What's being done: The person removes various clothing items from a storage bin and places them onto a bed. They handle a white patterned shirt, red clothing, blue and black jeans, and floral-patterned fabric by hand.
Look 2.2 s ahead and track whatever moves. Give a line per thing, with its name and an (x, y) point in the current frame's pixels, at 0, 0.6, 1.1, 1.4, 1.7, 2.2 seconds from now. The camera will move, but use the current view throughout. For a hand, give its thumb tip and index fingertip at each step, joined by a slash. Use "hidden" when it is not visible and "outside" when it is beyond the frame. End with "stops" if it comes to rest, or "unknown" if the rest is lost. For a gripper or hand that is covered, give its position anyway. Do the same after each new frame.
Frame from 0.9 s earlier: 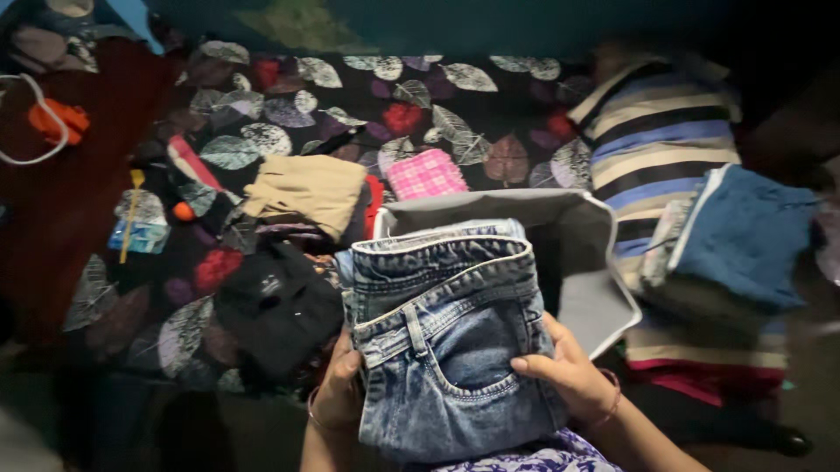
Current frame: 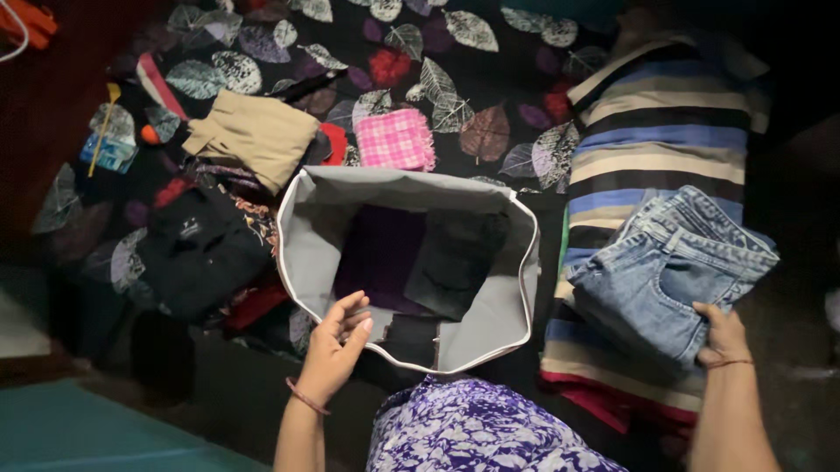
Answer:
left hand: (367, 325)/(360, 295) (365, 333)/(356, 302) (365, 336)/(355, 305) (361, 338)/(352, 308) (356, 341)/(347, 313) (353, 345)/(342, 317)
right hand: (698, 297)/(705, 286) (724, 285)/(726, 277) (723, 277)/(782, 253) (671, 263)/(713, 245) (671, 261)/(707, 245) (523, 311)/(553, 259)

